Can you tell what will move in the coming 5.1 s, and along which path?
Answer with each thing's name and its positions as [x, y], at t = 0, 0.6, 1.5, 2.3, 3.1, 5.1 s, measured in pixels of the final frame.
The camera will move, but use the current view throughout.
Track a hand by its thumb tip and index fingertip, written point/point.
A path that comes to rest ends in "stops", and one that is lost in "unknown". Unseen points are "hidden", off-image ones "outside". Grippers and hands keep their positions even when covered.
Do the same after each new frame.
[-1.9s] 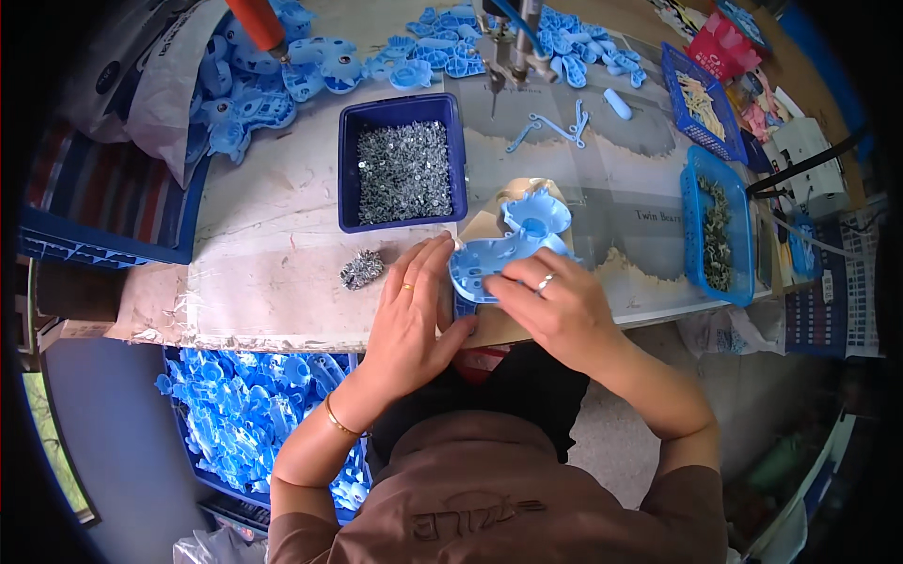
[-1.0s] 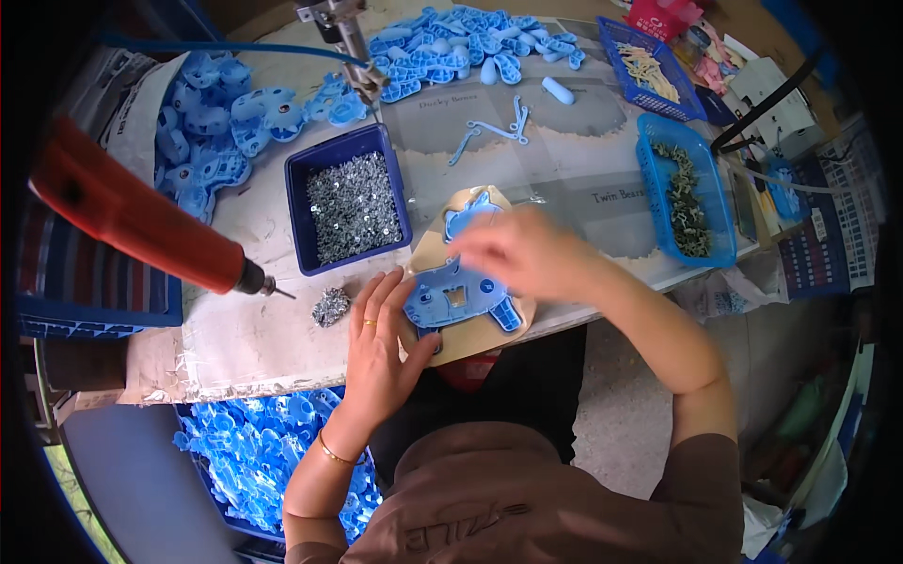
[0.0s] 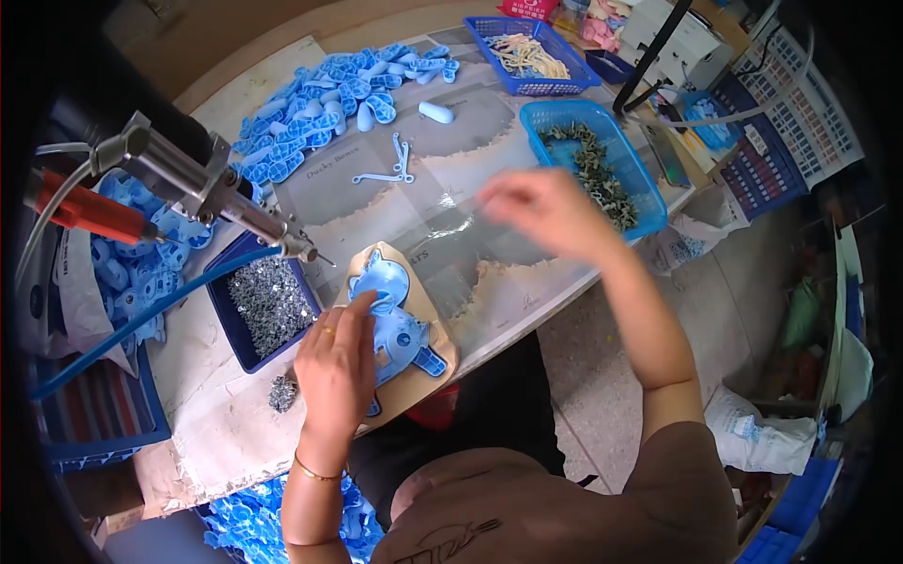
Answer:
orange electric screwdriver: [93, 211] [93, 211] [93, 211] [93, 211] [93, 211] [122, 232]
thin blue plastic link: [359, 247] [374, 330] [374, 336] [395, 350] [378, 356] [375, 352]
left hand: [366, 322]/[371, 295] [373, 348]/[374, 326] [371, 356]/[371, 337] [401, 355]/[382, 349] [393, 364]/[378, 344] [291, 332]/[286, 327]
right hand: [500, 207]/[494, 198] [586, 183]/[591, 176] [583, 165]/[586, 161] [406, 333]/[397, 327] [400, 348]/[389, 333] [114, 272]/[98, 202]

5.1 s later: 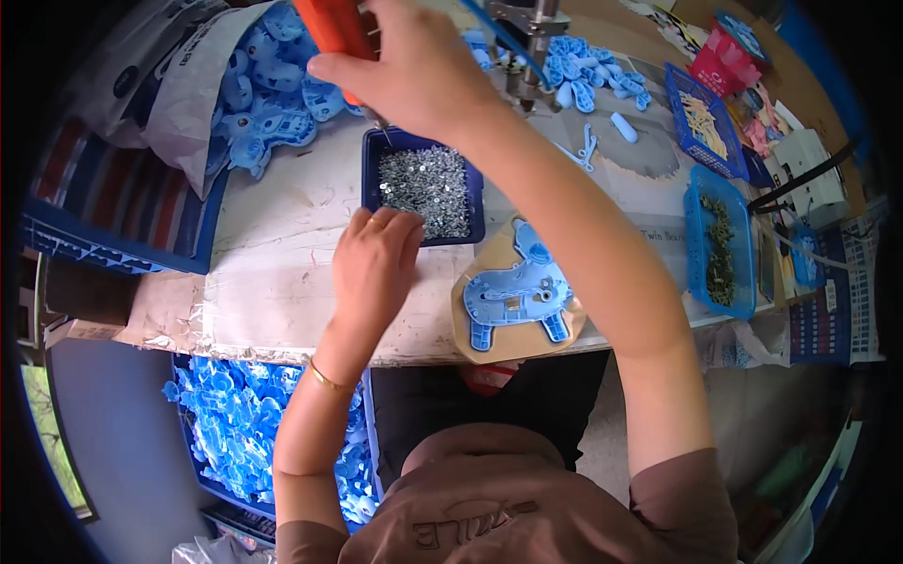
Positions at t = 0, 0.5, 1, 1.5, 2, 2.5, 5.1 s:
orange electric screwdriver: [336, 34] [443, 61] [486, 95] [490, 114] [503, 147] [499, 174] outside
blue bear-shaped plastic shell: [521, 285] [521, 285] [521, 285] [521, 285] [508, 297] [501, 305] hidden
left hand: [423, 236]/[419, 229] [428, 213]/[418, 212] [481, 268]/[463, 257] [496, 282]/[481, 260] [494, 308]/[459, 272] [497, 320]/[463, 266] [244, 453]/[216, 422]
right hand: [314, 57]/outside [402, 110]/[411, 56] [441, 178]/[419, 126] [449, 215]/[424, 159] [444, 242]/[437, 195] [445, 257]/[439, 214] [598, 134]/[594, 124]

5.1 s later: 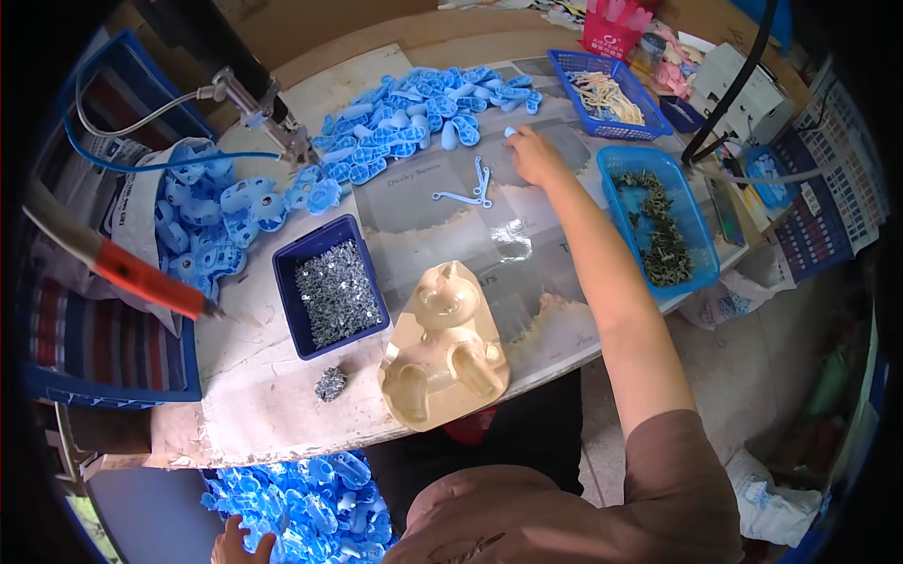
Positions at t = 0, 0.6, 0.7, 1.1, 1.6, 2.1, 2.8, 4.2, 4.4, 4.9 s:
blue bear-shaped plastic shell: [209, 265] [209, 265] [209, 265] [209, 265] [209, 265] [202, 268] [210, 340] [437, 352] [446, 343] [445, 344]
thin blue plastic link: [460, 199] [460, 199] [460, 199] [460, 199] [460, 199] [460, 199] [460, 199] [460, 199] [455, 193] [379, 313]
blue plastic toy leg: [515, 134] [486, 144] [481, 198] [488, 335] [489, 364] [493, 364] [494, 359] [484, 380] stops
blue plastic toy leg: [467, 130] [458, 145] [475, 216] [468, 370] [412, 386] [414, 407] stops
left hand: [269, 537]/[242, 516] [391, 453]/[384, 422] [422, 425]/[415, 387] [454, 391]/[442, 375] [442, 421]/[426, 394] [230, 291]/[217, 262] [231, 348]/[220, 353] [422, 407]/[401, 352] [429, 402]/[412, 354] [392, 323]/[407, 298]
right hand: [508, 155]/[503, 145] [483, 164]/[481, 151] [502, 223]/[490, 206] [506, 366]/[481, 349] [479, 363]/[465, 348] [467, 354]/[458, 342] [466, 348]/[461, 338] [451, 349]/[434, 338] [473, 199]/[473, 194] [424, 329]/[427, 323]

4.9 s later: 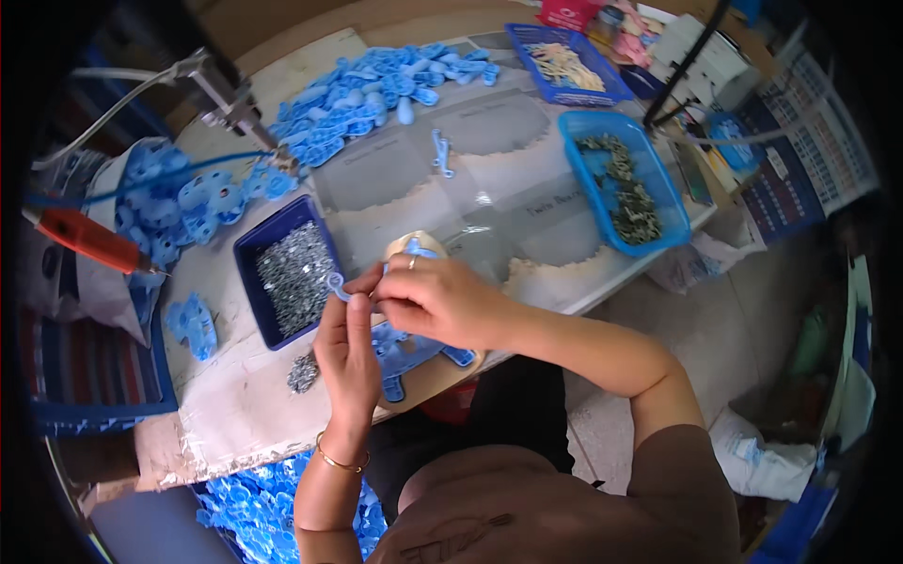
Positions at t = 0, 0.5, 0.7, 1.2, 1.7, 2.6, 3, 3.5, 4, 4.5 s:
orange electric screwdriver: [88, 240] [88, 240] [88, 240] [88, 240] [88, 240] [88, 240] [88, 240] [88, 240] [88, 240] [123, 249]
thin blue plastic link: [343, 290] [374, 322] [379, 324] [407, 331] [412, 332] [425, 353] [405, 337] [411, 336] [407, 336] [397, 342]
left hand: [358, 299]/[370, 273] [373, 329]/[397, 323] [380, 333]/[403, 325] [407, 340]/[409, 336] [412, 339]/[400, 337] [427, 355]/[415, 346] [403, 358]/[375, 319] [399, 352]/[383, 332] [400, 349]/[390, 346] [321, 320]/[318, 320]
right hand: [391, 303]/[393, 296] [618, 188]/[618, 182] [614, 182]/[621, 180] [505, 236]/[495, 231] [427, 320]/[414, 315] [438, 346]/[429, 335] [438, 320]/[432, 301] [439, 322]/[433, 303] [439, 318]/[430, 303] [145, 327]/[123, 242]

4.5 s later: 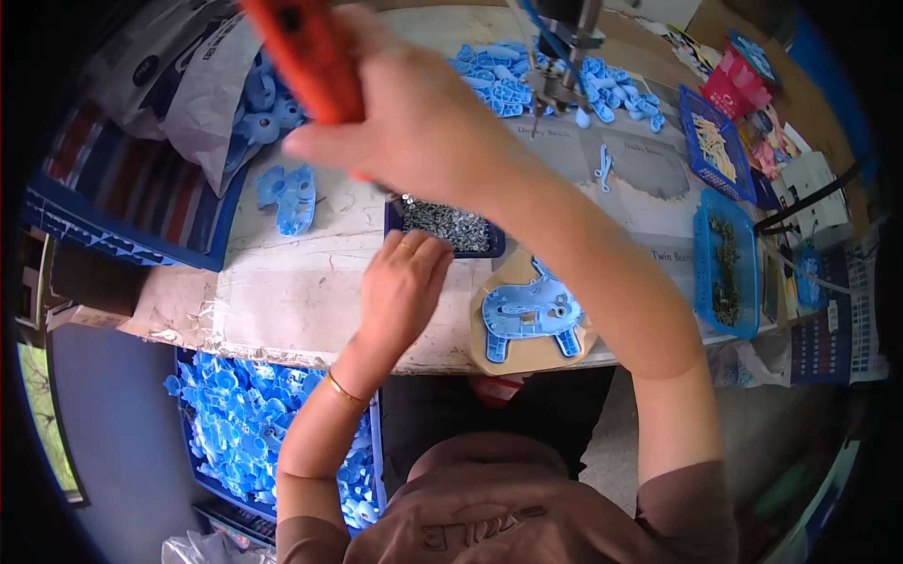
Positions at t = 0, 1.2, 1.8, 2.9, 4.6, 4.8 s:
orange electric screwdriver: [310, 63] [540, 117] [524, 178] [541, 181] [303, 107] [303, 107]
black and steel screwdriver with blue hose: [559, 49] [559, 49] [559, 49] [559, 49] [559, 49] [621, 119]
left hand: [448, 256]/[445, 254] [503, 281]/[502, 270] [504, 336]/[496, 281] [506, 338]/[495, 286] [520, 353]/[526, 331] [532, 351]/[534, 329]
right hand: [290, 157]/[315, 57] [476, 191]/[469, 153] [473, 261]/[468, 219] [479, 260]/[473, 218] outside [613, 2]/outside

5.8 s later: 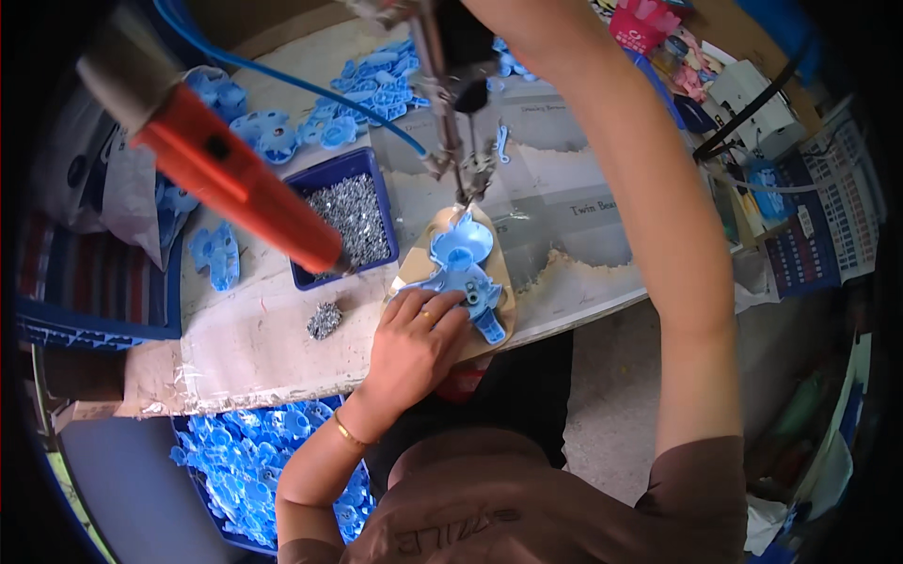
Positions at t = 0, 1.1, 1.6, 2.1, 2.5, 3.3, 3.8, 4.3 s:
black and steel screwdriver with blue hose: [459, 70] [328, 68] stops
blue bear-shaped plastic shell: [217, 255] [217, 255] [217, 255] [217, 255] [217, 255] [225, 282] [394, 316] [437, 288]
blue plastic toy leg: hidden hidden [535, 190] [479, 298] [479, 312] [470, 331] [470, 331] hidden
blue plastic toy leg: hidden hidden [522, 210] [421, 320] [407, 342] stops
left hand: [459, 332]/[462, 316] [354, 395]/[349, 363] [475, 350]/[479, 321] [418, 352]/[424, 329] [379, 346]/[369, 315] [245, 331]/[237, 320] [394, 374]/[404, 348] [428, 354]/[407, 293]
right hand: outside [450, 97]/[442, 82] [552, 218]/[533, 196] [491, 294]/[472, 279] [492, 298]/[474, 277] [454, 319]/[444, 315] [460, 315]/[444, 304] [474, 331]/[447, 323]

